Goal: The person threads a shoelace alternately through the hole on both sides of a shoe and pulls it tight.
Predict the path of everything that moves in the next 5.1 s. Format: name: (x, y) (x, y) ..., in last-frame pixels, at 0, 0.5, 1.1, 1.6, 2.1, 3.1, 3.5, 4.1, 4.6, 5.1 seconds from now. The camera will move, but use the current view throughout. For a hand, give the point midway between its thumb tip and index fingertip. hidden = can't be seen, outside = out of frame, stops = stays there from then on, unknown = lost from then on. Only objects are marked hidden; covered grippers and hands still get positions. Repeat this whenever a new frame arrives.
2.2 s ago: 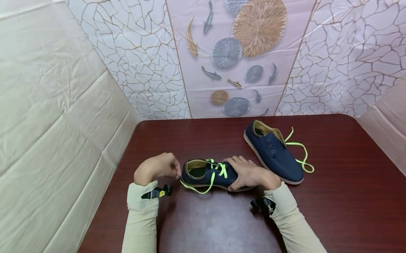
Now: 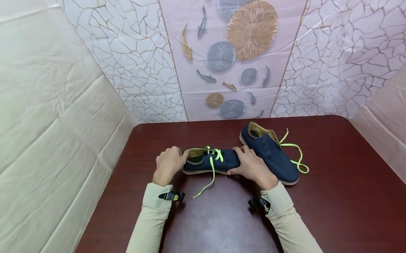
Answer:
navy blue shoe: (216, 162) (217, 152) (217, 150) (215, 146) stops
navy blue shoe: (269, 153) (269, 153) (267, 152) (269, 152) (268, 151) (266, 148) (267, 147) (271, 151) (257, 163) (234, 181)
left hand: (188, 157) (195, 149) (199, 153) (197, 150) (194, 150) (190, 150) (189, 154) (191, 162) (199, 169) (201, 169)
right hand: (233, 159) (241, 152) (269, 136) (276, 152) (279, 156) (273, 162) (275, 160) (279, 165) (271, 177) (252, 188)

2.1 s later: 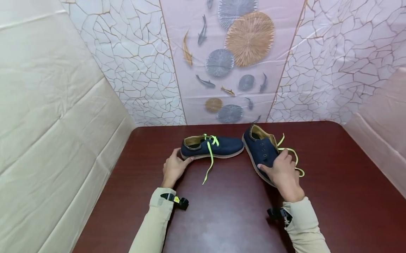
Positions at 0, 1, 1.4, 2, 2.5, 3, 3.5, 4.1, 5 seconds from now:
navy blue shoe: (265, 155) (263, 152) (264, 151) (268, 154) (254, 166) (232, 184) (217, 186) (215, 185) (219, 186)
left hand: (192, 153) (189, 153) (187, 157) (190, 165) (198, 172) (199, 171) (202, 176) (204, 181) (203, 181)
right hand: (275, 159) (269, 165) (271, 163) (275, 168) (267, 179) (250, 190) (236, 190) (233, 185) (269, 153)

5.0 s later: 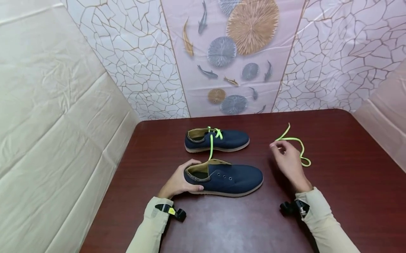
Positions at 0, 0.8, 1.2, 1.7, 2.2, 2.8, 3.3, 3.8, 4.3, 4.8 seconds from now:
neon green shoelace: (298, 144) (280, 144) (288, 156) (289, 162) (293, 159) (285, 173) (283, 178) stops
left hand: (208, 174) (206, 173) (207, 173) (206, 173) (207, 172) (204, 167) (203, 166) (206, 163) (212, 169) (216, 168)
right hand: (274, 144) (289, 133) (290, 142) (287, 142) (273, 151) (254, 168) (238, 183) stops

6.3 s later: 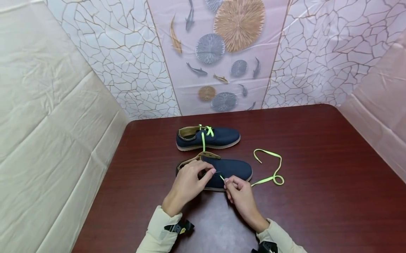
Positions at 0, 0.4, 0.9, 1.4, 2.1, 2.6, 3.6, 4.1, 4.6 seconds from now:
neon green shoelace: (274, 173) (274, 173) (274, 173) (272, 175) (271, 177) (264, 185) (221, 180) (221, 181) (224, 185)
left hand: (218, 169) (219, 173) (221, 176) (220, 175) (225, 176) (222, 165) (203, 133) (186, 125) (199, 131)
right hand: (228, 184) (228, 183) (227, 184) (224, 183) (223, 183) (224, 184) (223, 190) (223, 192) (235, 172)

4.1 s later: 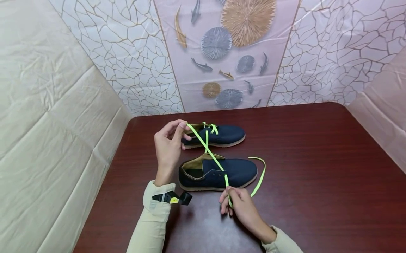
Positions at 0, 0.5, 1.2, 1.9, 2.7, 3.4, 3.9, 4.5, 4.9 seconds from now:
navy blue shoe: (218, 174) (218, 174) (218, 174) (218, 174) (217, 175) (220, 181) stops
neon green shoelace: (227, 182) (230, 186) (232, 188) (233, 189) (233, 190) (236, 195) stops
left hand: (191, 123) (204, 130) (226, 148) (234, 157) (225, 157) (227, 160) (228, 162) (229, 162) (228, 159)
right hand: (228, 193) (241, 172) (231, 165) (233, 166) (236, 166) (234, 170) (232, 170) stops

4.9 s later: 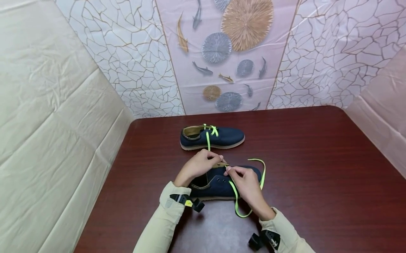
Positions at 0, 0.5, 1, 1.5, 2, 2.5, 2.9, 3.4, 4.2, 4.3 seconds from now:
neon green shoelace: (237, 196) (237, 196) (235, 193) (234, 189) (233, 188) (233, 188) (229, 179) (227, 174) stops
left hand: (227, 160) (228, 164) (222, 151) (208, 134) (205, 130) (200, 126) (182, 119) (172, 118) (210, 140) (214, 145)

